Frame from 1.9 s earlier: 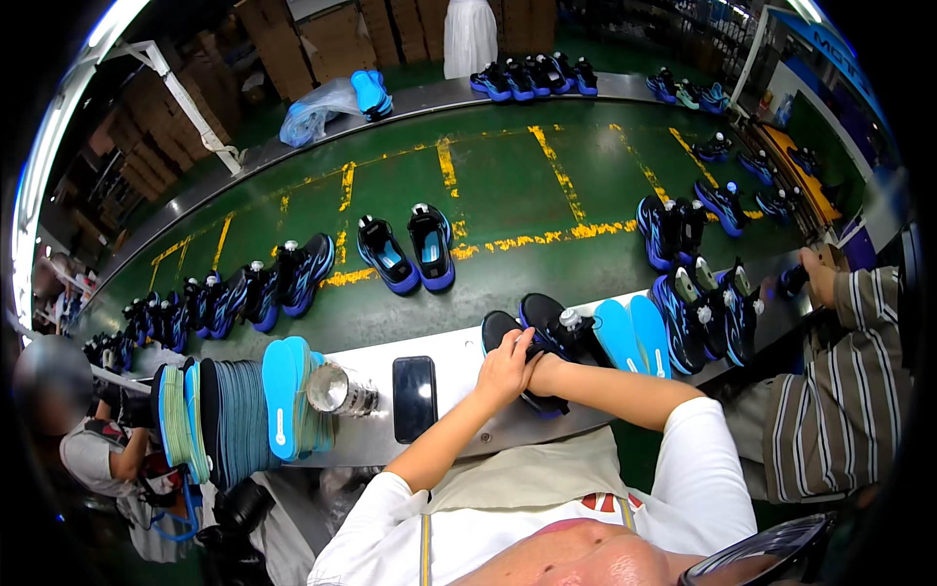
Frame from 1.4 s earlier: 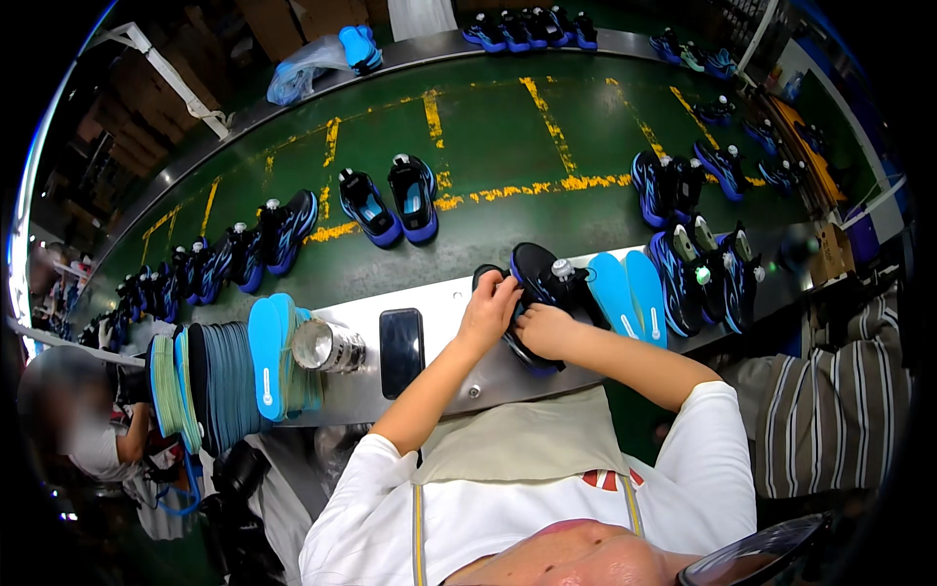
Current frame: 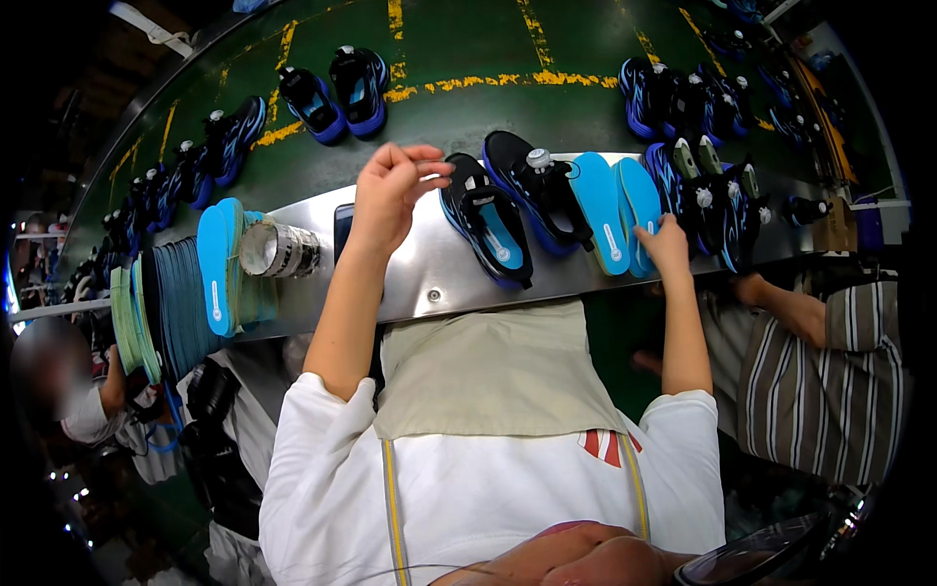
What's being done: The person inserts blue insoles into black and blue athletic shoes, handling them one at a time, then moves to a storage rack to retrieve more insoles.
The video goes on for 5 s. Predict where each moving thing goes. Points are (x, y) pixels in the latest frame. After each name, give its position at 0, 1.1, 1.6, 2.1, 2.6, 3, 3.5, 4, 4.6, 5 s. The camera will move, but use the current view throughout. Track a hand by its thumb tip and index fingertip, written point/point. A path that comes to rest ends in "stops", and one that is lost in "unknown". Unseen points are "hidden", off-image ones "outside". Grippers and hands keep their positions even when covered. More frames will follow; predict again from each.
black and blue athletic shoe: (486, 220) (486, 220) (486, 220) (486, 220) (486, 220) (486, 220) (521, 206) (481, 69) stops
black and blue athletic shoe: (536, 190) (556, 203) (564, 213) (568, 213) (570, 214) (575, 210) (568, 187) (533, 74) stops
blue insole: (498, 234) (498, 234) (498, 234) (498, 234) (498, 234) (498, 234) (542, 219) (490, 72) stops
blue insole: (640, 209) (568, 209) (573, 214) hidden hidden hidden hidden (538, 77) stops
left hand: (419, 165)/(412, 167) (560, 164)/(554, 161) (568, 158)/(556, 168) (571, 159)/(557, 169) (570, 164)/(564, 145) (573, 178)/(574, 162) (332, 146)/(332, 161) (316, 222)/(305, 202) (591, 92)/(594, 81) (672, 136)/(675, 115)
right hand: (637, 230)/(661, 224) (566, 228)/(575, 220) (582, 235)/(582, 231) (581, 230)/(582, 230) (587, 234)/(580, 227) (571, 243)/(577, 228) (575, 224)/(578, 221) (603, 83)/(600, 76) (644, 238)/(653, 213) (649, 239)/(656, 216)

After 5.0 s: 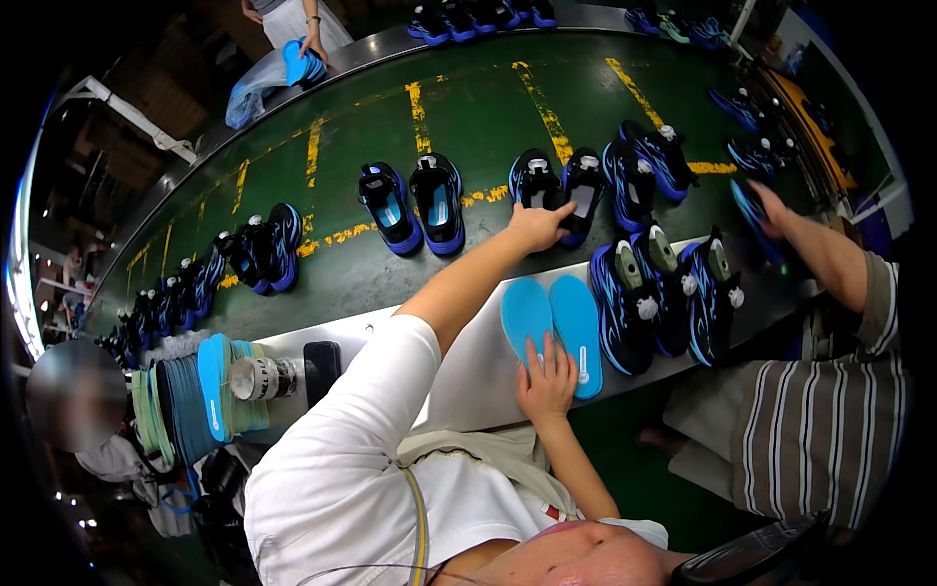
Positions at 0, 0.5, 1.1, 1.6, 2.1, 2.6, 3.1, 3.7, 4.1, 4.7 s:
black and blue athletic shoe: (534, 185) (516, 231) (386, 320) (386, 336) (389, 338) (393, 335) (401, 331) (415, 328) (414, 331) (426, 335)
black and blue athletic shoe: (581, 195) (553, 187) (458, 298) (481, 287) stops
blue insole: (527, 325) (527, 325) (515, 317) (397, 354) (380, 363) (385, 349) (392, 346) (401, 343) (407, 341) (434, 364)
blue insole: (577, 334) (577, 334) (577, 334) (577, 334) (577, 334) (577, 334) (577, 334) (577, 334) (577, 334) (576, 308)
left hand: (565, 237)/(571, 208) (503, 179)/(518, 188) (442, 378)/(436, 358) (396, 322)/(380, 297) (395, 302)/(387, 288) (394, 302)/(388, 298) (400, 303)/(399, 291) (402, 296)/(403, 286) (404, 301)/(400, 283) (413, 300)/(411, 297)
right hand: (525, 367)/(531, 343) (523, 358)/(547, 332) (511, 343)/(538, 319) (454, 384)/(457, 371) (428, 368)/(433, 367) (414, 350)/(424, 341) (433, 342)/(435, 339) (446, 341)/(449, 336) (433, 368)/(443, 340) (576, 314)/(587, 298)

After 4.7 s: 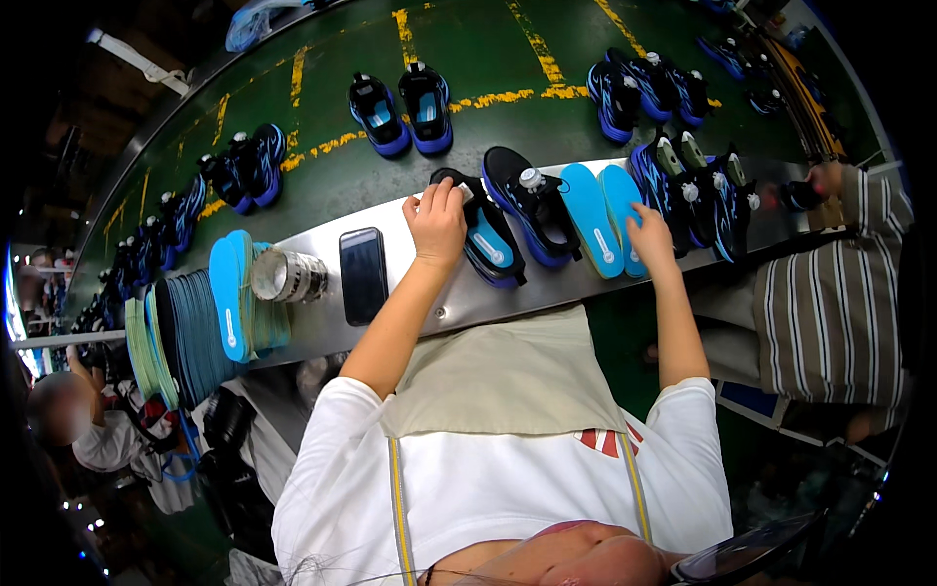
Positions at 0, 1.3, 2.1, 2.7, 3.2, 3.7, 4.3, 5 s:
black and blue athletic shoe: (480, 227) (514, 201) (514, 201) (514, 201) (514, 201) (535, 225) (464, 77) (464, 77)
black and blue athletic shoe: (530, 205) (555, 217) (558, 213) (562, 210) (568, 209) (568, 202) (514, 85) (511, 81)
blue insole: (490, 243) (490, 243) (490, 243) (490, 243) (521, 227) (539, 217) (470, 78) (470, 78)
blue insole: (625, 214) (553, 213) hidden hidden hidden hidden (520, 83) (514, 80)
left hand: (459, 198)/(458, 194) (541, 167)/(528, 172) (550, 168)/(536, 177) (558, 169)/(545, 165) (564, 183)/(562, 171) (540, 153)/(535, 148) (331, 236)/(317, 219) (535, 102)/(530, 90)
right hand: (625, 220)/(634, 205) (565, 221)/(564, 220) (574, 227)/(571, 225) (584, 231)/(582, 230) (579, 243)/(575, 230) (556, 233)/(570, 218) (518, 63)/(517, 49) (623, 239)/(635, 208)

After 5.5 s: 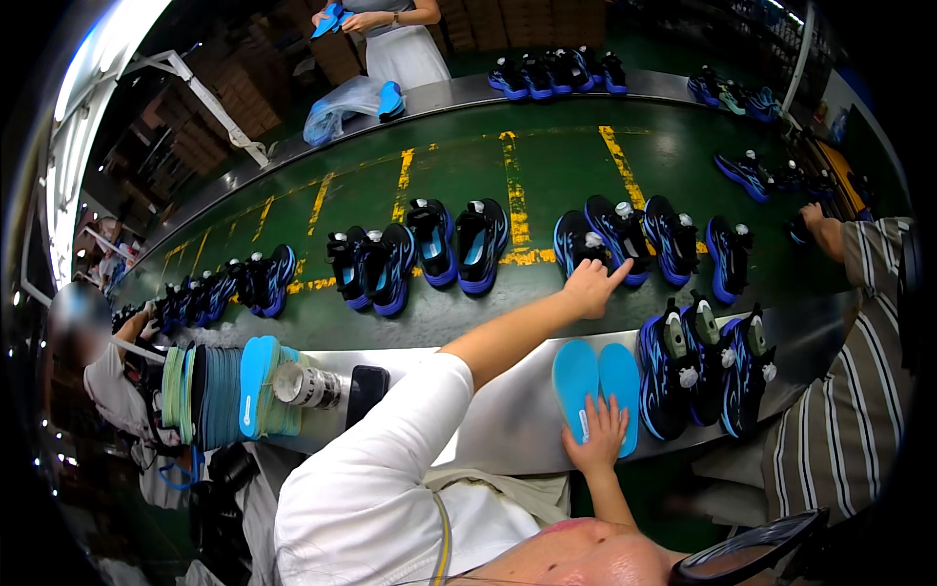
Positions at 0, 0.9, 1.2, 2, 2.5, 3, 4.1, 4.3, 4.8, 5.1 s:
black and blue athletic shoe: (578, 246) (579, 249) (576, 246) (469, 392) (480, 401) (470, 395) (498, 401) (506, 401) (519, 409) (510, 403)
black and blue athletic shoe: (618, 237) (618, 237) (616, 250) (504, 398) stops
blue insole: (577, 387) (577, 387) (577, 387) (609, 385) (491, 428) (478, 408) hidden hidden hidden hidden
left hand: (601, 306)/(619, 264) (619, 287)/(633, 251) (613, 277)/(610, 264) (509, 442)/(514, 414) (473, 356)/(474, 354) (486, 362)/(483, 361) (503, 369)/(501, 354) (506, 370)/(503, 354) (514, 370)/(507, 352) (516, 380)/(515, 360)
right hand: (569, 429)/(588, 399) (578, 428)/(597, 396) (582, 427)/(601, 395) (614, 400)/(635, 379) (520, 452)/(525, 451) (491, 423)/(500, 410) (522, 418)/(528, 412) (532, 423)/(538, 417) (545, 416)/(548, 414) (535, 432)/(539, 413)

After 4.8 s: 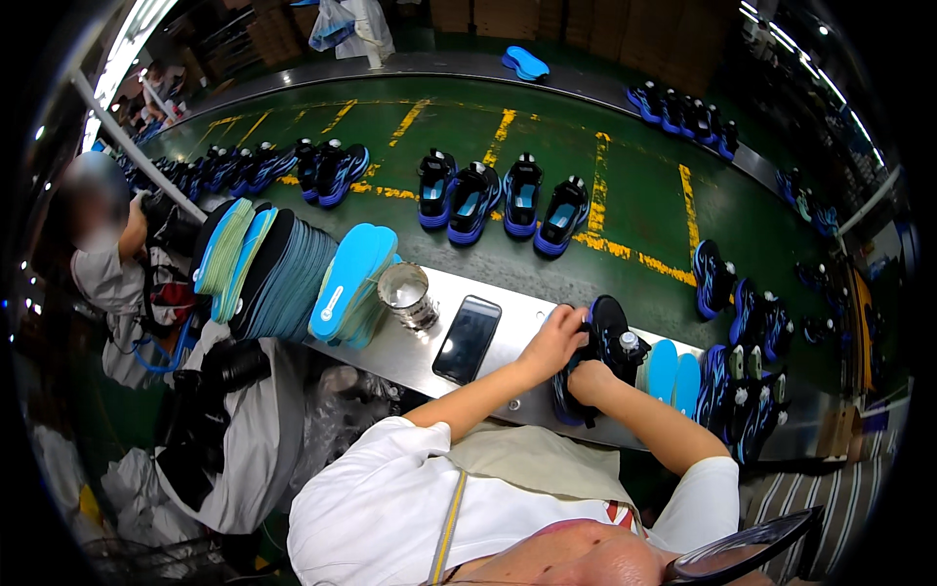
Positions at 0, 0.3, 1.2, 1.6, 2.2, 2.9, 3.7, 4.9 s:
black and blue athletic shoe: (615, 341) (615, 341) (615, 341) (615, 341) (615, 341) (638, 358) (638, 367) (642, 370)
blue insole: (685, 385) (685, 385) (692, 395) (696, 396) (725, 388) (709, 415) (656, 364) hidden
left hand: (585, 337)/(584, 319) (582, 347)/(590, 329) (591, 358)/(595, 349) (603, 362)/(610, 335) (599, 342)/(605, 311) (652, 369)/(663, 318) (660, 339)/(658, 328) (671, 353)/(662, 346)
right hand: (580, 390)/(580, 389) (575, 400)/(578, 385) (692, 407)/(703, 399) (683, 410)/(707, 403) (712, 406)/(725, 402) (717, 417)/(708, 422) (651, 381)/(658, 381) (660, 395)/(660, 389)

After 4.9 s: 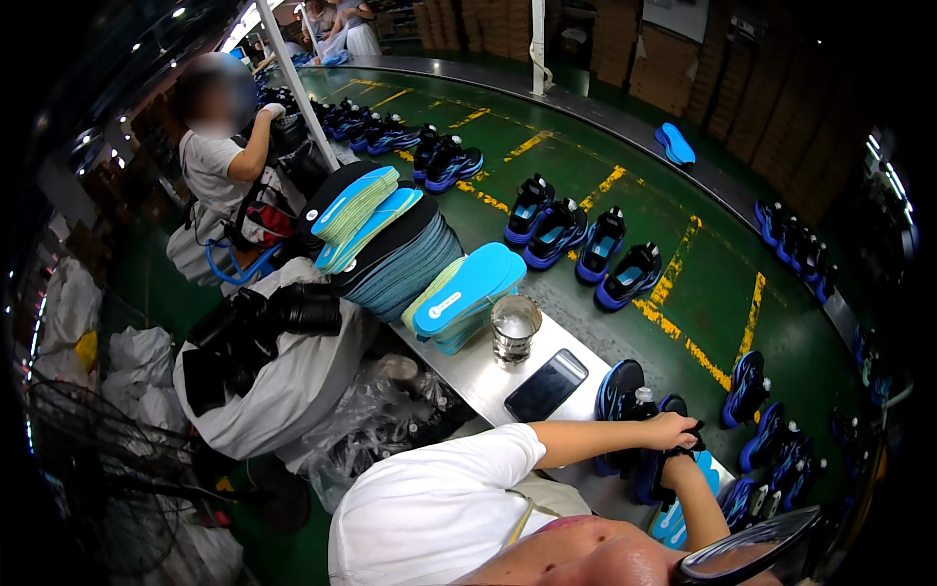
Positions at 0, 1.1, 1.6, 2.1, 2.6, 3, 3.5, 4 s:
black and blue athletic shoe: (618, 415) (618, 415) (618, 415) (618, 415) (644, 395) (679, 305) stops
black and blue athletic shoe: (665, 448) (662, 463) (657, 468) (659, 476) (670, 425) (709, 340) stops
blue insole: (635, 458) (635, 458) (635, 458) (635, 458) (655, 416) (678, 310) stops
left hand: (693, 443)/(688, 435) (681, 455)/(692, 448) (675, 461)/(700, 445) (687, 450)/(693, 445) (529, 333)/(516, 334) (538, 333)/(541, 319) (691, 380)/(699, 369) (724, 449)/(766, 431)
right hand: (668, 476)/(670, 470) (637, 487)/(652, 466) (633, 482)/(651, 461) (633, 475)/(657, 476) (664, 424)/(671, 426) (733, 396)/(745, 382) (664, 522)/(693, 515) (672, 517)/(698, 514)

